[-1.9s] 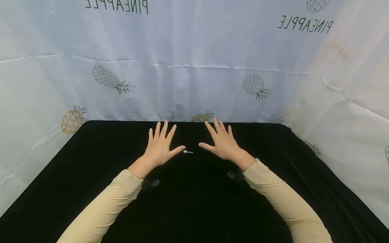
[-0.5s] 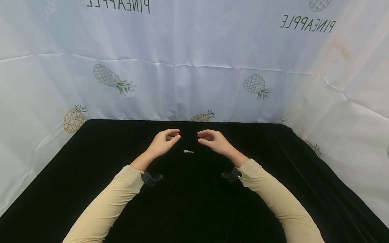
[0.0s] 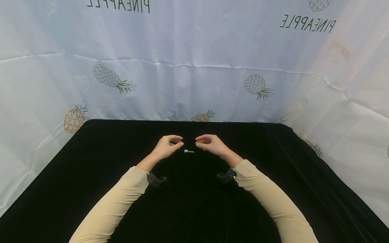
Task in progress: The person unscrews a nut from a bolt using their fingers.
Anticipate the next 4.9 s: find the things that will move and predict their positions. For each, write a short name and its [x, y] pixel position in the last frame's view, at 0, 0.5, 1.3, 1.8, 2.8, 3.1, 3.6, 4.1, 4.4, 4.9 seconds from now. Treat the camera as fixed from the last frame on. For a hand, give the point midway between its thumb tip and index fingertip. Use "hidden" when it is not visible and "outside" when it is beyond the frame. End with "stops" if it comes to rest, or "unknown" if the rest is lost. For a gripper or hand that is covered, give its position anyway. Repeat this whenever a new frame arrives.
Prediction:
silver metal bolt: [189, 152] [189, 152] [189, 151] [189, 152] [191, 147] [192, 144] stops
small silver nut: [187, 151] [187, 151] [187, 151] [187, 152] [189, 147] [190, 144] [193, 142] stops
left hand: [182, 142] [183, 148] [184, 152] [185, 153] [187, 147] [188, 145] [190, 143] stops
right hand: [196, 143] [194, 149] [193, 153] [193, 154] [194, 150] [196, 146] [198, 143] [199, 143] [197, 143] [193, 144]

